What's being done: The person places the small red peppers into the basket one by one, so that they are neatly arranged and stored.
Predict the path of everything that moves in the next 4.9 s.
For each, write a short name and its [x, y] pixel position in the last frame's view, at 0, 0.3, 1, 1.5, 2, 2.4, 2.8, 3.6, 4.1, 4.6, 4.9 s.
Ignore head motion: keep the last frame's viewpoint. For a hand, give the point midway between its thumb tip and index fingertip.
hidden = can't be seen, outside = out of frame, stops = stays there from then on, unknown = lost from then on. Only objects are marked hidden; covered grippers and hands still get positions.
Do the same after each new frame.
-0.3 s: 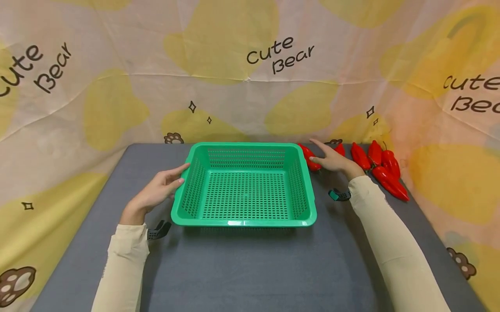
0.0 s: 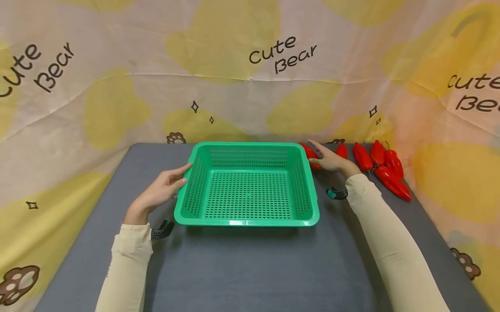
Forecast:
small red pepper: [311, 157] [311, 157] [311, 157] [311, 154] [315, 147] [314, 134] [306, 129] [274, 131] [258, 137] [245, 140] [237, 142]
right hand: [306, 149] [304, 152] [306, 157] [307, 158] [310, 149] [309, 136] [303, 130] [271, 133] [255, 137] [242, 140] [235, 143]

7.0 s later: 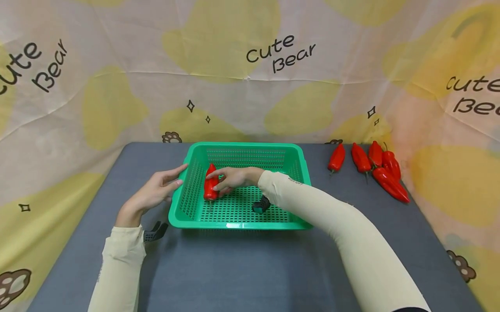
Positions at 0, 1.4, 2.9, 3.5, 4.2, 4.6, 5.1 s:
right hand: [206, 185] [210, 170] [256, 143] [287, 140] [323, 133] [334, 133] [338, 139]

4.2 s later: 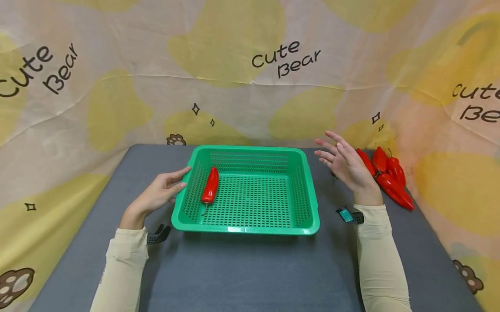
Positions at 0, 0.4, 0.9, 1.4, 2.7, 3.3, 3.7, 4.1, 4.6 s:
small red pepper: [340, 164] [340, 164] [340, 164] [342, 165] [343, 161] [340, 148] [336, 143] [328, 142] [317, 142]
right hand: [328, 138] [339, 138] [342, 144] [341, 155] [338, 160] [336, 149] [332, 145] [325, 144] [313, 146]

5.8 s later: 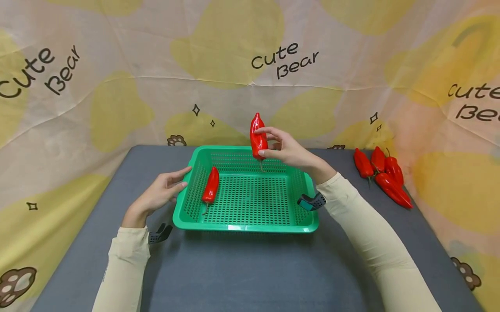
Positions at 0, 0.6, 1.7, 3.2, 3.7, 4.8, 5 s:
small red pepper: [259, 138] [241, 149] [230, 173] [225, 190] stops
right hand: [254, 143] [236, 154] [223, 177] [217, 193] [216, 191] [223, 182] [225, 176]

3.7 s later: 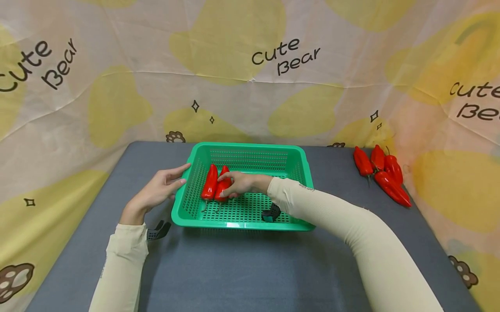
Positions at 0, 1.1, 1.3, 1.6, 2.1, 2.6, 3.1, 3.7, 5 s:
right hand: [215, 189] [222, 179] [225, 174] [227, 168] [234, 163] [247, 154] [271, 145] [299, 147] [344, 144]

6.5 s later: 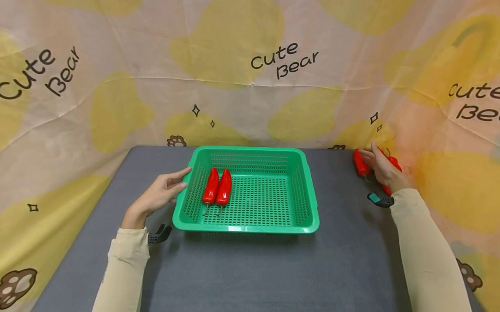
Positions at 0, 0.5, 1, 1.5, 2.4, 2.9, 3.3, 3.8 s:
small red pepper: [361, 163] [350, 164] [351, 164] [345, 163] [350, 158] [348, 149] [332, 139] [303, 138]
right hand: [363, 147] [353, 148] [348, 159] [342, 164] [345, 155] [344, 145] [328, 137] [299, 139]

